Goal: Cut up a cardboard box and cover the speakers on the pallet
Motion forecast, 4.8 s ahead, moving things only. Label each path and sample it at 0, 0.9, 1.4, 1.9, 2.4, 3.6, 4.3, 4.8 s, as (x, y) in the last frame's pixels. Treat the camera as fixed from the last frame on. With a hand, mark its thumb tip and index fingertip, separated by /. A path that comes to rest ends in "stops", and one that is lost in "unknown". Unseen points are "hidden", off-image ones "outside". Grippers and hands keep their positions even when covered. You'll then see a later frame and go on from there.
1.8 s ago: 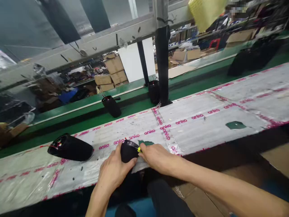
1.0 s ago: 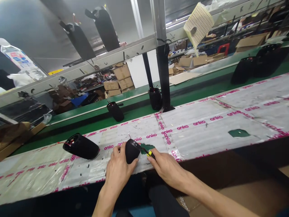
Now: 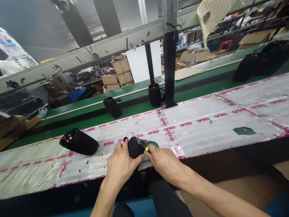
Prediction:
black cylindrical speaker: (135, 150) (134, 150) (137, 149) (131, 154) (132, 178) (135, 182) (132, 182) (133, 183)
yellow and black utility knife: (147, 149) (146, 148) (146, 147) (143, 145) (143, 160) (139, 163) (140, 160) (141, 162)
left hand: (139, 153)/(127, 141) (139, 153)/(128, 139) (142, 152)/(128, 139) (133, 141)/(123, 135) (131, 160)/(123, 147) (134, 161)/(120, 152) (130, 161)/(119, 151) (132, 163)/(121, 150)
right hand: (148, 152)/(150, 153) (148, 152)/(150, 151) (158, 157)/(150, 150) (147, 150)/(147, 146) (148, 160)/(145, 159) (151, 167)/(144, 163) (140, 162)/(142, 161) (149, 162)/(145, 162)

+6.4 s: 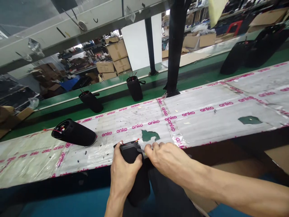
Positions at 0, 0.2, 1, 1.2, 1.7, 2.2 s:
black cylindrical speaker: (136, 173) (133, 175) (130, 177) (129, 177) (103, 139) (86, 133)
yellow and black utility knife: (145, 153) (145, 153) (142, 153) (141, 153) (154, 143) (149, 132)
left hand: (138, 153)/(121, 141) (134, 152)/(121, 141) (132, 154)/(123, 142) (132, 154)/(123, 142) (107, 129)/(89, 120) (97, 134)/(71, 130)
right hand: (159, 154)/(152, 153) (154, 152)/(149, 152) (146, 152)/(144, 151) (149, 153)/(144, 153) (151, 145)/(152, 147) (144, 136)/(145, 134)

